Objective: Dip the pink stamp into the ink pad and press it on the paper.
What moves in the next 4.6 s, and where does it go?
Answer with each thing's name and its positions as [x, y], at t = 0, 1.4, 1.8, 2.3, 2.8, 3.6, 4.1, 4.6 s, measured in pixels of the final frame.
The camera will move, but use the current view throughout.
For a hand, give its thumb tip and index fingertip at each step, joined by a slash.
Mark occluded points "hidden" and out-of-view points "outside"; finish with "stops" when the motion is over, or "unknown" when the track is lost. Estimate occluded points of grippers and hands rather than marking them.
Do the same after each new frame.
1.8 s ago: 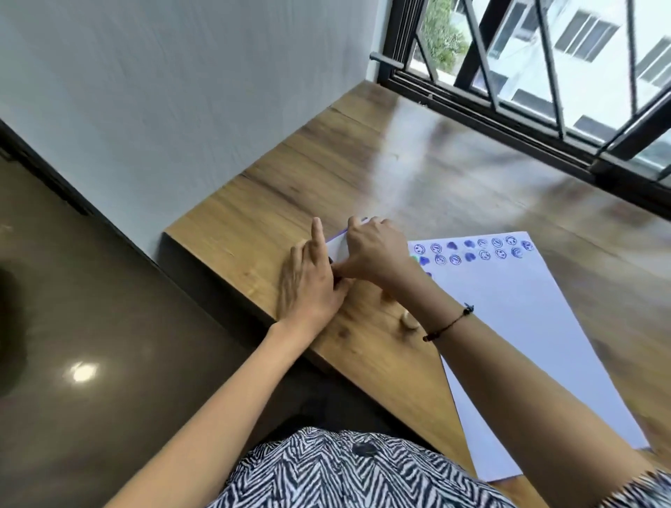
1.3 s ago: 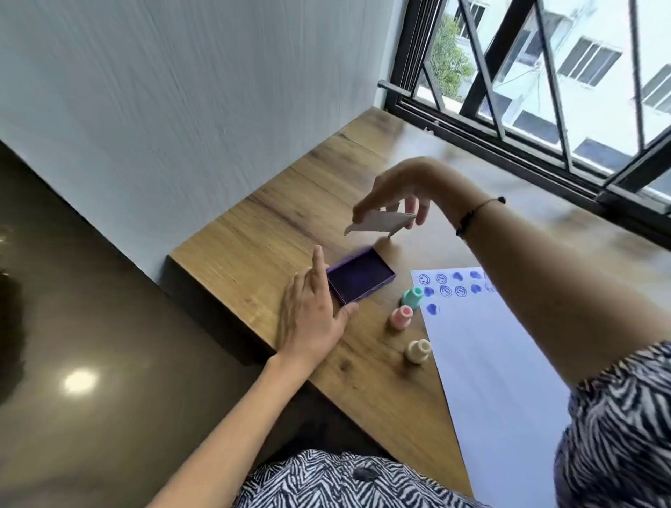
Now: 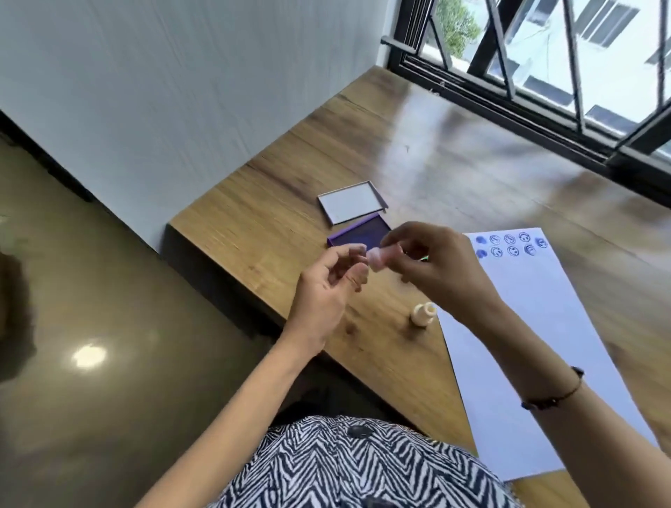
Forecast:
pink stamp: [384, 257] hidden hidden hidden [475, 263] hidden hidden [452, 264]
pink stamp cap: [370, 259] [330, 239] [331, 242] [327, 238] [443, 264] [431, 272] [428, 274] [426, 275]
left hand: [370, 263]/[370, 247] [337, 241]/[333, 234] [335, 243]/[333, 236] [333, 242]/[327, 233] [447, 269]/[442, 258] [439, 275]/[428, 270] [433, 275]/[424, 269] [429, 275]/[424, 270]
right hand: [377, 247]/[380, 250] [361, 239]/[355, 236] [359, 241]/[354, 238] [357, 235]/[350, 234] [477, 262]/[468, 259] [461, 262]/[456, 261] [451, 266]/[452, 265] [452, 263]/[452, 263]

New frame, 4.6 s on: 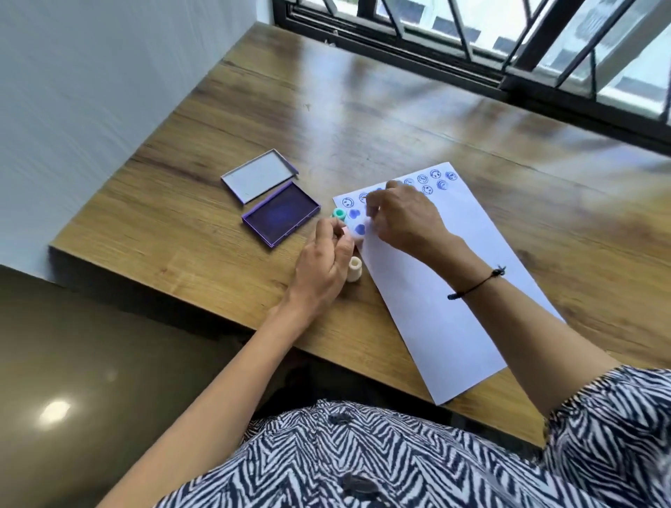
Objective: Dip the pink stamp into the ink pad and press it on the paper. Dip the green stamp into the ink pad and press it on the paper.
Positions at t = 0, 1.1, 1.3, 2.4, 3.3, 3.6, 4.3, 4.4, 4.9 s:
pink stamp: [372, 214] [359, 206] [352, 201] [326, 175] stops
green stamp: [339, 215] [339, 215] [339, 215] [326, 213] [273, 212] [271, 212] [289, 188] [324, 177] [405, 211]
pink stamp cap: [345, 230] [345, 207] [340, 202] hidden hidden hidden hidden hidden hidden
green stamp cap: hidden hidden hidden [318, 218] [255, 229] [256, 230] [264, 236] [280, 232] [356, 217]
left hand: [346, 230]/[343, 226] [349, 210]/[350, 203] [343, 200]/[346, 203] [317, 226]/[321, 218] [259, 229]/[256, 226] [262, 230]/[256, 226] [272, 239]/[266, 232] [288, 236]/[283, 229] [357, 221]/[352, 214]
right hand: [371, 213]/[371, 213] [345, 205]/[351, 201] [340, 200]/[344, 196] [334, 214]/[326, 210] [276, 211]/[272, 206] [276, 213]/[271, 206] [286, 193]/[278, 187] [320, 183]/[314, 173] [405, 213]/[398, 206]

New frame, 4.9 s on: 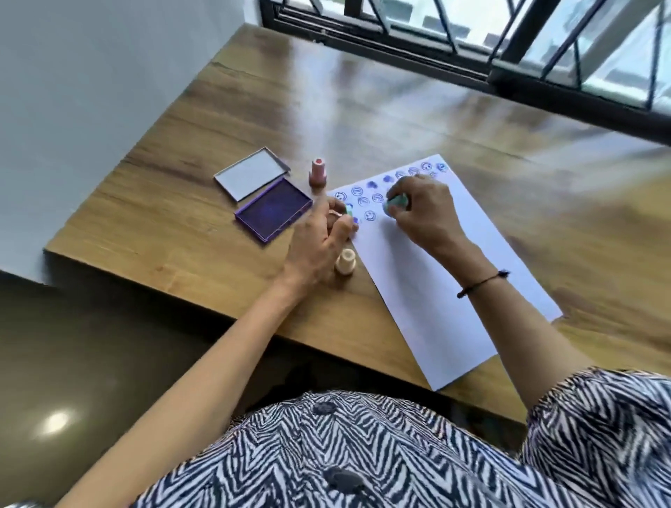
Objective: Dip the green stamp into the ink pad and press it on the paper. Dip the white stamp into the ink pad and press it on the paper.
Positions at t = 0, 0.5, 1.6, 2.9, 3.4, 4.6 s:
green stamp: [396, 203] [393, 201] hidden [368, 190] [350, 160] [338, 166]
white stamp: [346, 262] [346, 262] [346, 262] [346, 262] [346, 262] [315, 227]
green stamp cap: [348, 211] [352, 216] [350, 213] [354, 194] [340, 165] hidden
left hand: [349, 214]/[345, 208] [352, 215]/[344, 207] [356, 211]/[347, 211] [352, 192]/[358, 193] [313, 185]/[321, 194] [304, 236]/[308, 232]
right hand: [397, 205]/[389, 199] [397, 196]/[392, 193] [391, 200]/[384, 201] [363, 193]/[361, 185] [347, 162]/[344, 155] [303, 230]/[300, 223]

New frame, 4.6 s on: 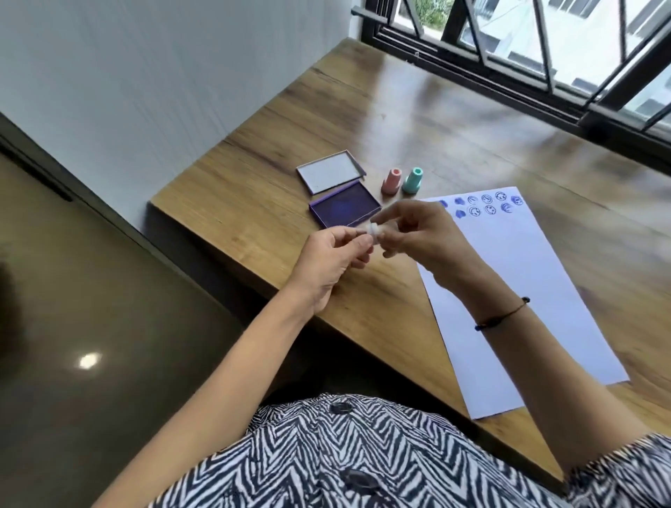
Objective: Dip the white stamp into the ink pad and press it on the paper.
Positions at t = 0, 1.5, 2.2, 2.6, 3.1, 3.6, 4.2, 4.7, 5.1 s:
white stamp: [382, 231] hidden hidden hidden [423, 201] [485, 219] [463, 227] stops
white stamp cap: [372, 233] [319, 218] [322, 218] [323, 220] [362, 224] [473, 244] [469, 248] stops
left hand: [370, 237]/[373, 234] [324, 221]/[319, 216] [328, 221]/[320, 211] [327, 224]/[322, 215] [370, 229]/[365, 221] [474, 250]/[466, 239] [470, 250]/[461, 242] stops
right hand: [371, 232]/[371, 224] [337, 204]/[333, 200] [328, 211]/[333, 203] [320, 210]/[331, 201] [415, 200]/[417, 193] [484, 220]/[480, 215] [457, 224]/[465, 218] [451, 224]/[465, 223] [449, 223]/[462, 222]

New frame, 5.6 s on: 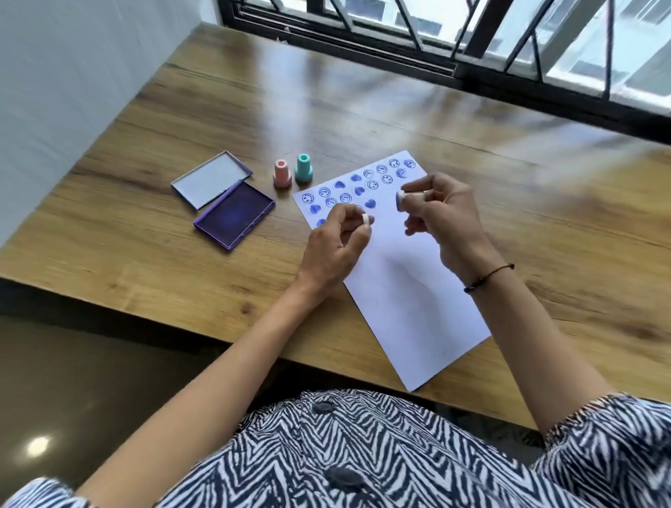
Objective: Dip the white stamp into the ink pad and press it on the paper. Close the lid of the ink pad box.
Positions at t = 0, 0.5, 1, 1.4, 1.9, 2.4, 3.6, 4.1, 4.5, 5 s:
white ink pad lid: [211, 179] [211, 179] [211, 179] [211, 179] [211, 179] [211, 179] [176, 148] [219, 195] [236, 202] [230, 209]
white stamp: [410, 200] [373, 218] [331, 243] [326, 233] [332, 156] [331, 165] [327, 155] stops
white stamp cap: [366, 219] [357, 219] [323, 243] [320, 232] hidden hidden hidden hidden hidden hidden
left hand: [365, 224]/[363, 215] [358, 227]/[359, 216] [322, 245]/[328, 241] [305, 241]/[311, 234] [293, 238]/[305, 230] [286, 239]/[295, 229] [176, 210]/[184, 210] [193, 203]/[197, 212] [187, 216]/[187, 191] [246, 247]/[157, 186]
right hand: [399, 199]/[405, 194] [363, 214]/[366, 209] [326, 243]/[326, 239] [324, 232]/[322, 227] [340, 144]/[333, 140] [341, 147]/[331, 147] [132, 162]/[163, 128] [205, 239]/[214, 150] [209, 240]/[261, 176] [198, 233]/[259, 201]

